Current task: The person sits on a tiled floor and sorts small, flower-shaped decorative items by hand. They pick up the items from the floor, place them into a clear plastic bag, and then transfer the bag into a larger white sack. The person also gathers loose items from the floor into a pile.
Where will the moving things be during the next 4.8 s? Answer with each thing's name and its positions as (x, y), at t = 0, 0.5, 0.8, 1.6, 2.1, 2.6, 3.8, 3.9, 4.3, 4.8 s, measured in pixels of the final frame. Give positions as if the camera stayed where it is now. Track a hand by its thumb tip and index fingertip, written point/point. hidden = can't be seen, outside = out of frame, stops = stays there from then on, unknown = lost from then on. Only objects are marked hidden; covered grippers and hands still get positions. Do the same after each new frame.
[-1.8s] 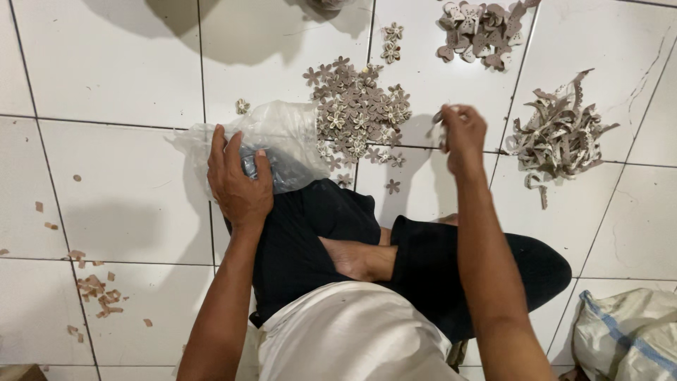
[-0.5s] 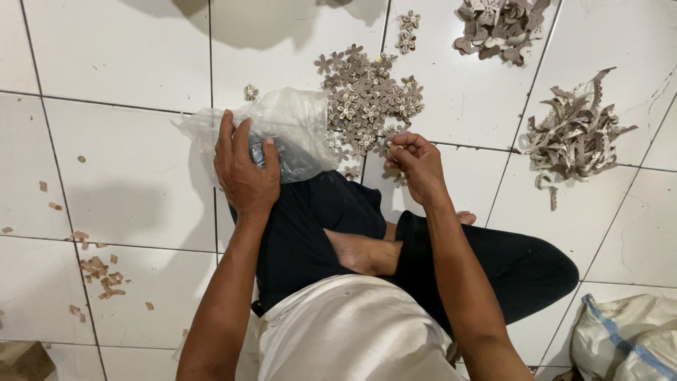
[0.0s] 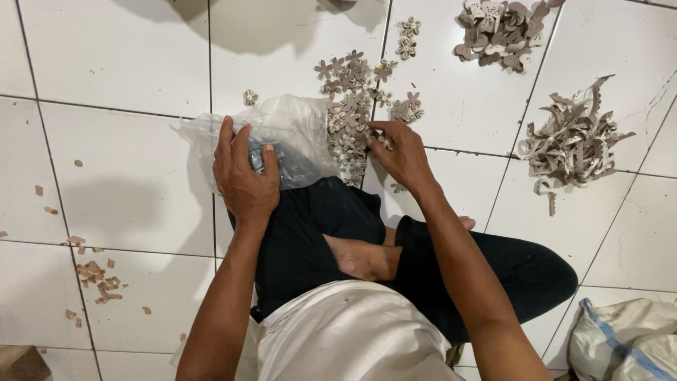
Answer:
taupe butterfly cutout: hidden hidden hidden hidden hidden (398, 137) (464, 65) stops
right hand: (374, 140)/(374, 122) (415, 150)/(407, 142) (400, 124)/(410, 109) (426, 126)/(425, 121) (377, 141)/(386, 137) (403, 145)/(406, 130) (407, 123)/(403, 117) (414, 125)/(406, 123) (343, 146)/(354, 128) (404, 126)/(418, 115)

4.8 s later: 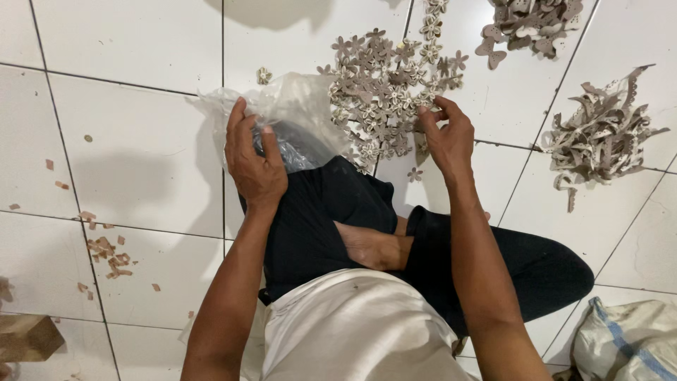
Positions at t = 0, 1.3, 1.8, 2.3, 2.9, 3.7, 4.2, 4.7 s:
clear plastic bag for flowers: (288, 122) (280, 111) (279, 102) (210, 156) (246, 145) (245, 144) (251, 146) (251, 147)
bunch of flower-shaped cutouts: (383, 97) (377, 98) (377, 98) (373, 89) (367, 86) (361, 95) (355, 89) (360, 73)
small white heart cutout: hidden (552, 55) (530, 67) stops
left hand: (267, 127)/(260, 115) (245, 127)/(239, 113) (245, 123)/(237, 105) (181, 195)/(170, 174) (210, 161)/(202, 146) (217, 157)/(217, 146) stops
right hand: (422, 112)/(437, 100) (569, 59)/(563, 54) (408, 162)/(421, 146) (365, 135)/(366, 120) (389, 117)/(399, 102) (424, 57)/(447, 25) (364, 132)/(371, 97) (356, 89)/(364, 51)

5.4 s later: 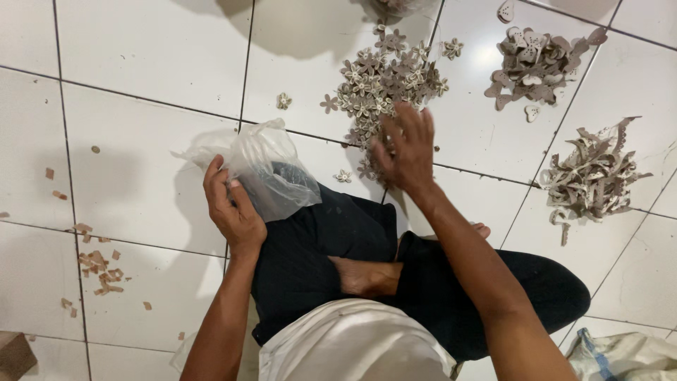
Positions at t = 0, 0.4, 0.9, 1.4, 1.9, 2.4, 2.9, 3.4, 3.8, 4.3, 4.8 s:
clear plastic bag for flowers: (264, 169) (257, 168) (230, 152) (222, 156) (254, 133) (233, 153) (249, 201) (240, 142) (177, 123) (192, 141) (203, 132)
bunch of flower-shaped cutouts: (386, 93) (378, 106) (394, 128) (388, 137) (382, 130) (387, 146) (322, 200) (257, 117) (217, 105) (225, 129) (229, 119)
left hand: (232, 180)/(233, 169) (242, 180)/(223, 161) (298, 125)/(261, 92) (305, 138)/(270, 106) (240, 143)/(234, 122) (261, 179)/(219, 180) (317, 231)/(320, 201) (232, 175)/(217, 126) (145, 159)/(118, 110) (164, 176)/(135, 138) (182, 163)/(156, 127)
right hand: (371, 139)/(381, 113) (346, 144)/(348, 90) (443, 94)/(393, 94) (415, 106)/(392, 109) (418, 101)/(371, 97) (400, 125)/(374, 126) (302, 173)/(298, 182) (249, 142)/(262, 131) (406, 85)/(406, 43) (393, 98)/(435, 47) (323, 180)/(305, 129)

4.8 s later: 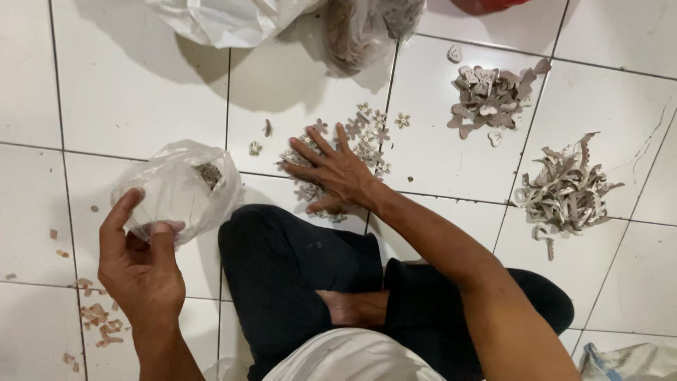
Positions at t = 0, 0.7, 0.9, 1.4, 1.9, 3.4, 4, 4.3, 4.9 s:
clear plastic bag for flowers: (182, 190) (250, 197) (228, 188) (226, 160) (179, 206) (198, 197) (285, 154) (295, 152) (270, 126)
bunch of flower-shaped cutouts: (207, 175) (209, 189) (206, 192) (199, 191) (191, 190) (206, 184) (282, 151) (251, 141) (282, 124)
left hand: (164, 221)/(138, 192) (271, 230)/(264, 184) (274, 232)/(268, 189) (236, 213)/(205, 157) (170, 247)/(117, 200) (183, 231)/(141, 189) (262, 187)/(255, 133) (286, 184)/(290, 127) (274, 146)/(257, 86)
right hand: (307, 217)/(287, 171) (310, 201)/(315, 201) (267, 181)/(271, 196) (221, 164)/(239, 160) (261, 162)/(252, 133) (363, 180)/(397, 140) (347, 165)/(347, 147) (386, 114)/(385, 121) (282, 126)/(295, 112)

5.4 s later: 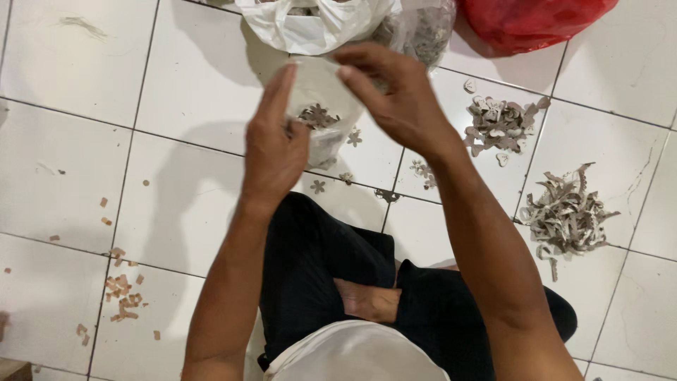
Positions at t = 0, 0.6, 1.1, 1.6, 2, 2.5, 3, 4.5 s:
clear plastic bag for flowers: (317, 114) (242, 147) (243, 146) (247, 149) (298, 146) (333, 145) (331, 153) (475, 193)
bunch of flower-shaped cutouts: (317, 119) (251, 147) (256, 138) (259, 146) (292, 152) (332, 151) (333, 156) (452, 230)
left hand: (292, 124)/(288, 60) (223, 166)/(201, 117) (226, 168)/(202, 123) (231, 167)/(207, 124) (275, 167)/(265, 117) (320, 161)/(321, 102) (303, 171)/(301, 122) (464, 263)/(477, 166)
right hand: (349, 78)/(343, 62) (380, 143)/(405, 108) (353, 154)/(358, 134) (391, 195)/(374, 170) (392, 175)/(392, 168) (344, 155)/(335, 136) (392, 194)/(401, 195) (492, 211)/(500, 185)

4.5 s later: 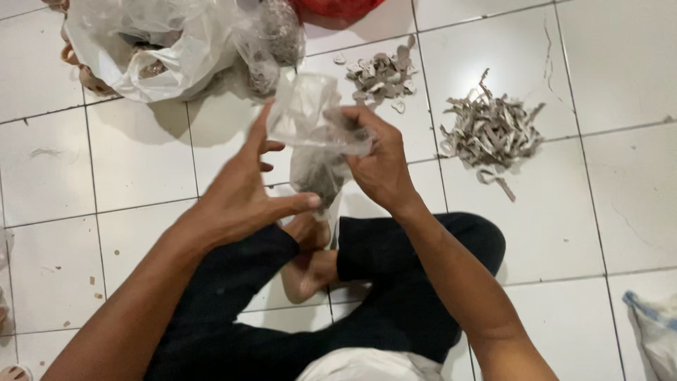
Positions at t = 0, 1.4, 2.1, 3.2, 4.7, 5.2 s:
clear plastic bag for flowers: (315, 138) (137, 130) (81, 127) stops
bunch of flower-shaped cutouts: (317, 180) (66, 118) (10, 103) stops
large white plastic sack: (153, 48) (153, 48) (180, 65) (219, 51) (191, 33) (178, 56)
crumpled clear plastic bag: (201, 26) (201, 26) outside outside outside outside
left hand: (315, 201)/(280, 112) (154, 148)/(151, 129) (183, 101)/(155, 64) (168, 53)/(168, 43) (92, 134)/(99, 128) (147, 93)/(123, 68)
right hand: (331, 146)/(326, 120) (188, 91)/(164, 52) (206, 0)/outside (264, 10)/(252, 15) (175, 29)/(175, 15) (221, 127)/(206, 90)

